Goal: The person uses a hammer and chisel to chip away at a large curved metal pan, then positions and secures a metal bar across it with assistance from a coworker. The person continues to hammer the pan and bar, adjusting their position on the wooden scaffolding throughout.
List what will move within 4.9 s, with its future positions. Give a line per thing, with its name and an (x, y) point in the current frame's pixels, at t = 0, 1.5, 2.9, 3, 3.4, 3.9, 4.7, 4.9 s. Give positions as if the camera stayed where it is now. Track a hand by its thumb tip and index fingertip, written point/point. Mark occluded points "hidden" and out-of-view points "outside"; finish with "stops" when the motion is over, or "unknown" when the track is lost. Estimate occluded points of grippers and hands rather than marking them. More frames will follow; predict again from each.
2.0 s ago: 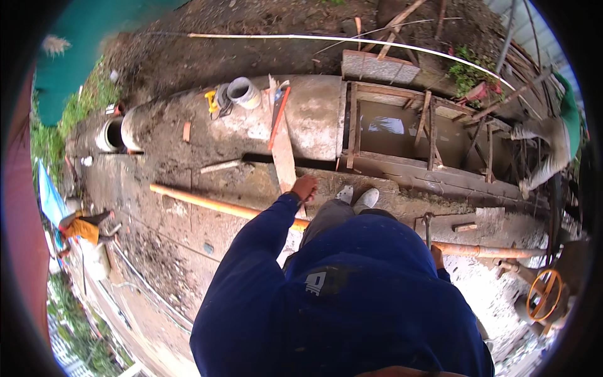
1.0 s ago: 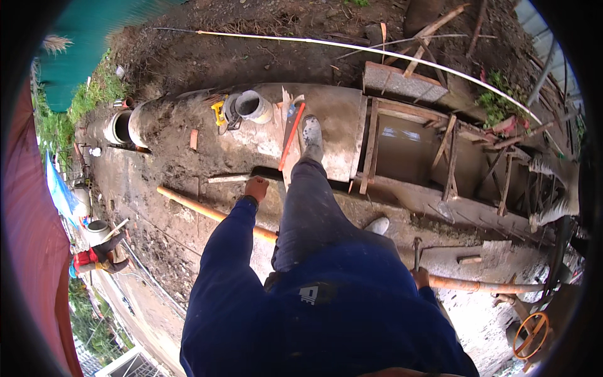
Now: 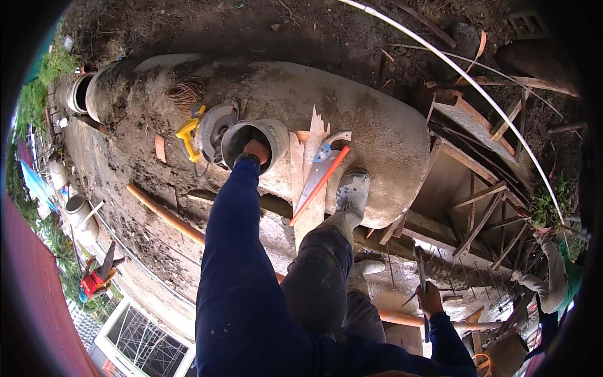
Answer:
claw hammer with metal handle: (422, 278) (401, 294) outside outside outside outside outside outside
handful of nails: hidden (253, 162) outside outside outside outside outside outside
left hand: (265, 147)/(262, 142) (248, 145)/(250, 148) outside outside outside outside outside outside
right hand: (418, 290)/(420, 293) (395, 299)/(396, 300) outside outside outside outside outside outside

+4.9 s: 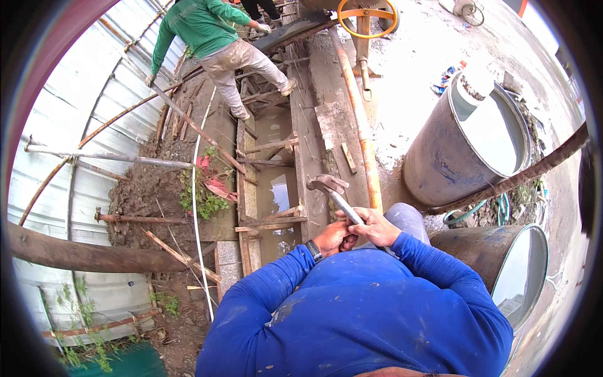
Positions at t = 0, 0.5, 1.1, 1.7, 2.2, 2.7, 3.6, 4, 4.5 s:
claw hammer with metal handle: (346, 207) (394, 169) (398, 139) (399, 148) (367, 123) (304, 68) (344, 71) (322, 37) (325, 25)
handful of nails: (344, 241) (264, 218) (274, 160) (285, 131) (274, 154) (246, 146) (258, 103) (268, 71) (287, 48)
left hand: (356, 226)/(358, 229) (259, 207)/(257, 199) (272, 151)/(274, 150) (284, 122)/(285, 126) (275, 156)/(277, 155) (245, 142)/(246, 140) (261, 97)/(262, 97) (270, 67)/(271, 68) (286, 45)/(287, 46)
right hand: (352, 231)/(341, 217) (393, 178)/(388, 173) (399, 146)/(399, 147) (405, 157)/(411, 162) (373, 129)/(378, 130) (313, 70)/(320, 70) (348, 78)/(354, 82) (331, 40)/(336, 42) (336, 26)/(341, 29)

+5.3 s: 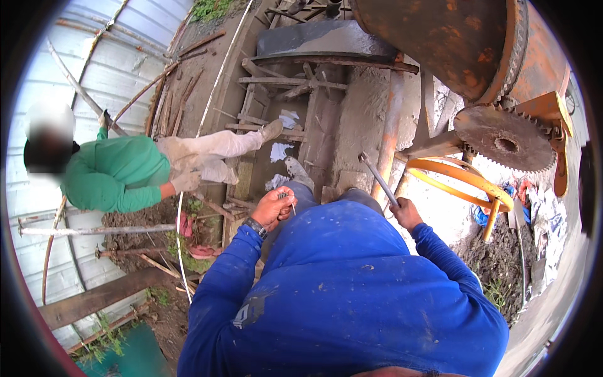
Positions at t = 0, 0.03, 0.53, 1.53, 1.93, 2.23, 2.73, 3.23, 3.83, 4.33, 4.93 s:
claw hammer with metal handle: (381, 181) (380, 180) (372, 155) outside outside outside outside outside outside (317, 19) (308, 50)
handful of nails: (287, 200) (287, 195) (281, 162) (222, 133) (216, 115) (210, 117) (202, 132) (210, 91) (205, 26) (212, 59) (234, 39)
left hand: (292, 198)/(290, 195) (291, 195)/(290, 192) (281, 156)/(281, 157) (221, 123)/(222, 126) (216, 108)/(217, 107) (209, 108)/(209, 108) (199, 127)/(199, 127) (209, 84)/(211, 84) (206, 23)/(207, 23) (214, 54)/(214, 56) (239, 37)/(239, 39)
right hand: (391, 207)/(396, 208) (391, 207)/(395, 209) (377, 178)/(383, 183) outside/(401, 11) outside/(405, 10) outside/(405, 12) (399, 4)/(402, 16) outside/(375, 8) outside (321, 26)/(328, 29) (305, 56)/(307, 60)

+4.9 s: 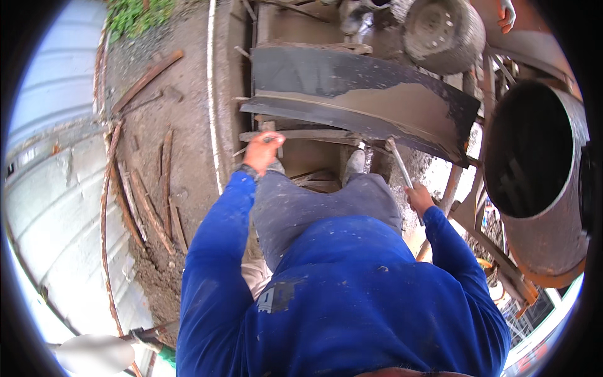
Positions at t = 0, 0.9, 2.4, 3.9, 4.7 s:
claw hammer with metal handle: (402, 167) (380, 133) (373, 132) (367, 141) (369, 131)
handful of nails: (271, 140) hidden (317, 128) (344, 113) (346, 114)
dark bent metal sheet pan: (363, 96) (363, 96) (344, 101) stops
left hand: (284, 139)/(281, 139) (326, 123)/(326, 123) (321, 124)/(320, 126) (346, 115)/(346, 114) (348, 115)/(348, 114)
right hand: (406, 189)/(408, 195) (396, 152)/(403, 152) (381, 140)/(381, 151) (374, 155)/(371, 165) (375, 148)/(376, 154)

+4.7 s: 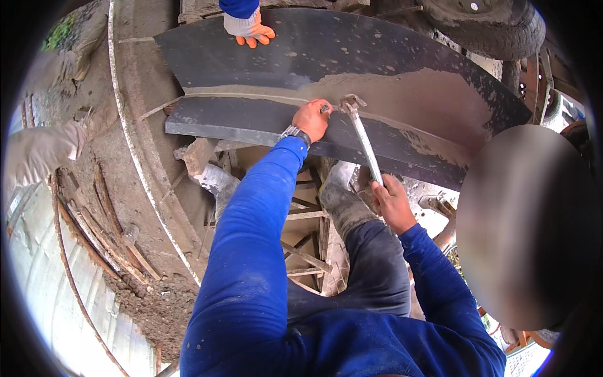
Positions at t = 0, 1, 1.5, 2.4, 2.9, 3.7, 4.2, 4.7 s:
claw hammer with metal handle: (367, 148) (365, 140) (365, 143) (368, 137) (367, 139) (368, 136) (360, 170) (356, 176)
handful of nails: (325, 109) (333, 112) (329, 113) (331, 113) (327, 113) (328, 110) (323, 112) (313, 111)
left hand: (330, 111)/(330, 110) (336, 112)/(332, 112) (333, 115)/(330, 114) (334, 113)/(330, 112) (329, 113)/(329, 112) (329, 113)/(329, 112) (326, 113)/(326, 113) (318, 112)/(318, 112)
right hand: (376, 183)/(377, 190) (375, 177)/(377, 188) (373, 182)/(374, 193) (376, 176)/(375, 183) (375, 176)/(378, 181) (380, 177)/(382, 181) (364, 211)/(364, 210) (351, 213)/(353, 209)

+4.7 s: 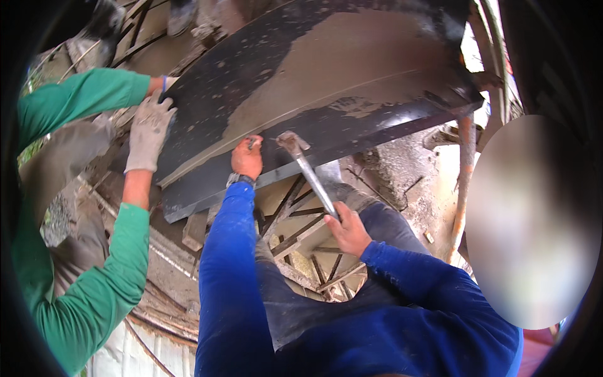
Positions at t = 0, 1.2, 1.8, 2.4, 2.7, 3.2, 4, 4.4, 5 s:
claw hammer with metal handle: (314, 180) (307, 181) (286, 154) (281, 151) (286, 149) (284, 150) (281, 152) (282, 154) (270, 136)
handful of nails: (253, 143) (253, 142) (260, 138) (263, 136) (267, 135) stops
left hand: (257, 142)/(258, 141) (258, 141)/(259, 140) (265, 139)/(263, 137) (265, 137)/(261, 132) (270, 135)/(268, 132) stops
right hand: (327, 217)/(331, 210) (322, 216)/(326, 208) (315, 187)/(318, 179) (312, 181)/(319, 177) (315, 179)/(323, 175) (311, 177)/(315, 170) (310, 184)/(317, 180) (311, 183)/(320, 181) (300, 176)/(312, 175)

